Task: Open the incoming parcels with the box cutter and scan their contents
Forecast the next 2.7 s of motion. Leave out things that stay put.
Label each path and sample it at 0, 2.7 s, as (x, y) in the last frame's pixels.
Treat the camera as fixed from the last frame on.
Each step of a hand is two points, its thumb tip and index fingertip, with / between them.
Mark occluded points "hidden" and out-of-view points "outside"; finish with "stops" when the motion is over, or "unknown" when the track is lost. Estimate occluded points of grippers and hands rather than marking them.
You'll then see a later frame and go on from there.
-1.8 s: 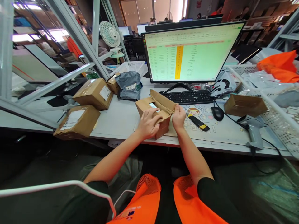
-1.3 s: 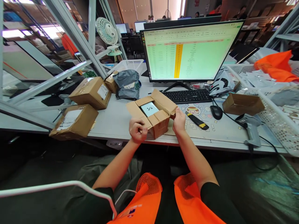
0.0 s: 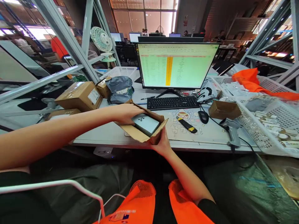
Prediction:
grey handheld barcode scanner: (232, 129) (198, 139)
left hand: (141, 121)/(145, 115) (143, 137)/(132, 131)
right hand: (148, 146)/(164, 123) (194, 146)/(195, 146)

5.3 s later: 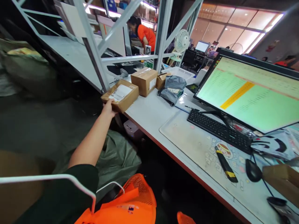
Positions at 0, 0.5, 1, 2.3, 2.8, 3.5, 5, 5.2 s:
taped Sbeauty cardboard parcel with white label: hidden (170, 117) (201, 131) (190, 130) (204, 130) (202, 134) (180, 124) (179, 122)
black and yellow box cutter: (226, 165) (226, 165) (226, 165) (226, 165) (223, 167) (218, 156) (195, 144) (186, 150)
grey handheld barcode scanner: (283, 210) (266, 204) (248, 196) outside stops

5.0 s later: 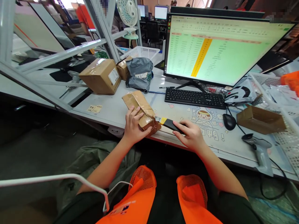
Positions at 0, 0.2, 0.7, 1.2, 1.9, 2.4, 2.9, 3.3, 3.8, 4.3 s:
taped Sbeauty cardboard parcel with white label: (142, 112) (140, 111) (140, 111) (142, 113) (158, 121) (163, 124) (162, 123) (164, 129) (161, 136) (166, 132)
pale blue product box: hidden hidden hidden hidden hidden hidden (163, 118) (166, 124) (160, 132) (166, 129)
black and yellow box cutter: (169, 124) (163, 133) (162, 129) (192, 126) (188, 113) (213, 127) stops
left hand: (151, 126)/(144, 115) (152, 126)/(144, 115) (151, 126)/(144, 116) (130, 107)/(126, 94) (145, 123)/(139, 107) (171, 113)/(167, 112) (165, 105)/(159, 108) (170, 113)/(169, 112) (141, 141)/(135, 144) (155, 133)/(153, 130)
right hand: (174, 131)/(173, 123) (169, 138)/(166, 130) (169, 133)/(166, 126) (195, 133)/(194, 126) (195, 119)/(196, 111) (191, 120)/(192, 113) (179, 123)/(185, 114) (193, 137)/(188, 136) (182, 120)/(182, 118) (189, 116)/(188, 120)

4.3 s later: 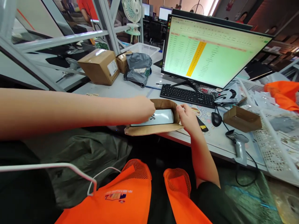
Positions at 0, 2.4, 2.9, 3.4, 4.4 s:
taped Sbeauty cardboard parcel with white label: (156, 119) outside hidden hidden hidden
pale blue product box: (156, 117) hidden hidden (169, 107) (167, 124)
right hand: (178, 106)/(177, 111) outside unknown

